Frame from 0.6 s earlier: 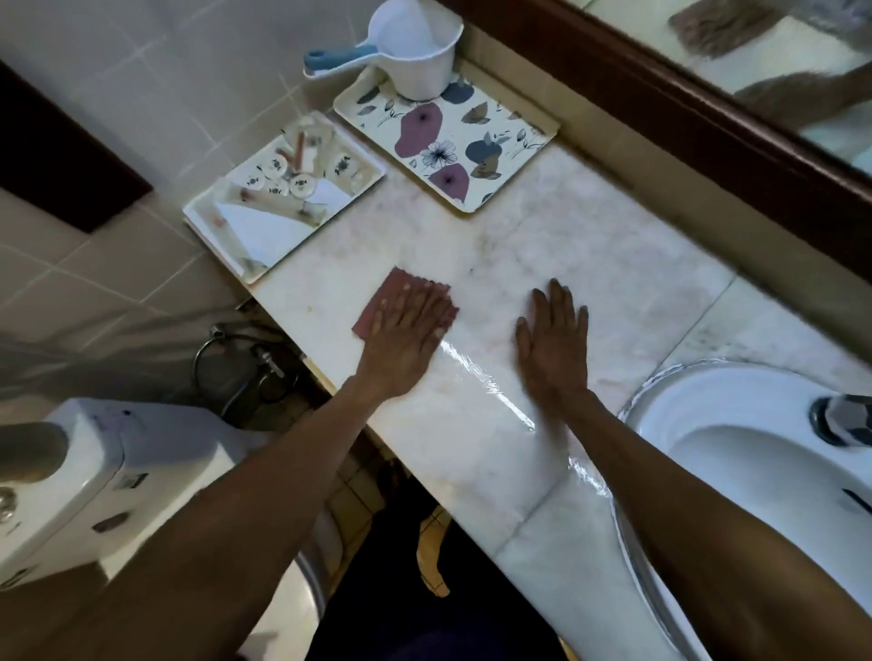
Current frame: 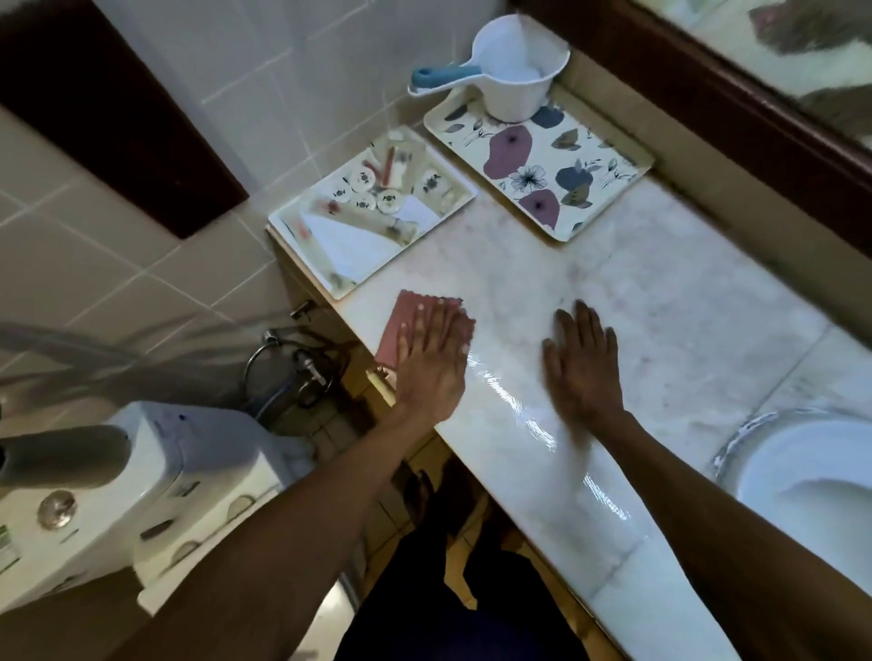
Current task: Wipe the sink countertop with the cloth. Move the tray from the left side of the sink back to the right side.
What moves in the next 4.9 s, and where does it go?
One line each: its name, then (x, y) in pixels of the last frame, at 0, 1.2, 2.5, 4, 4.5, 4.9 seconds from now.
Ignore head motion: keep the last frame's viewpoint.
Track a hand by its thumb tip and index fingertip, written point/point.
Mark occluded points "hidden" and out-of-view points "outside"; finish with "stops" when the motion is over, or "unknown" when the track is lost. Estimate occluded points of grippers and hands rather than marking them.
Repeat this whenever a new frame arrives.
maroon cloth: (422, 331) (604, 297) stops
white tray of toiletries: (372, 209) (372, 209) (401, 258) outside outside outside
left hand: (459, 344)/(457, 308) (436, 224)/(442, 222) (316, 284)/(304, 229) outside outside outside
right hand: (552, 344)/(566, 316) (562, 200)/(557, 199) (443, 247)/(498, 226) outside outside outside

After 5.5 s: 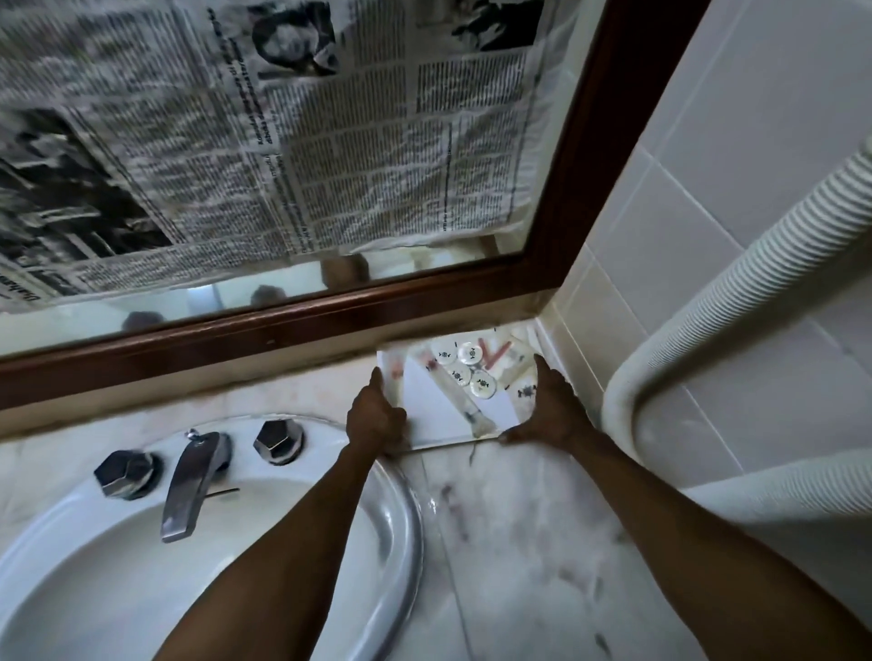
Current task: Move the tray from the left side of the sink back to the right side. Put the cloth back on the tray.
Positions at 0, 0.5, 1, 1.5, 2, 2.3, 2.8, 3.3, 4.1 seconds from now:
white tray of toiletries: (459, 388) (478, 377) (498, 354) (498, 354) hidden hidden hidden hidden hidden
left hand: (399, 412)/(374, 371) (423, 394)/(389, 365) (248, 436)/(262, 409) outside outside outside outside outside outside
right hand: (495, 444)/(539, 355) (518, 418)/(562, 360) (359, 401)/(371, 369) outside outside outside outside outside outside

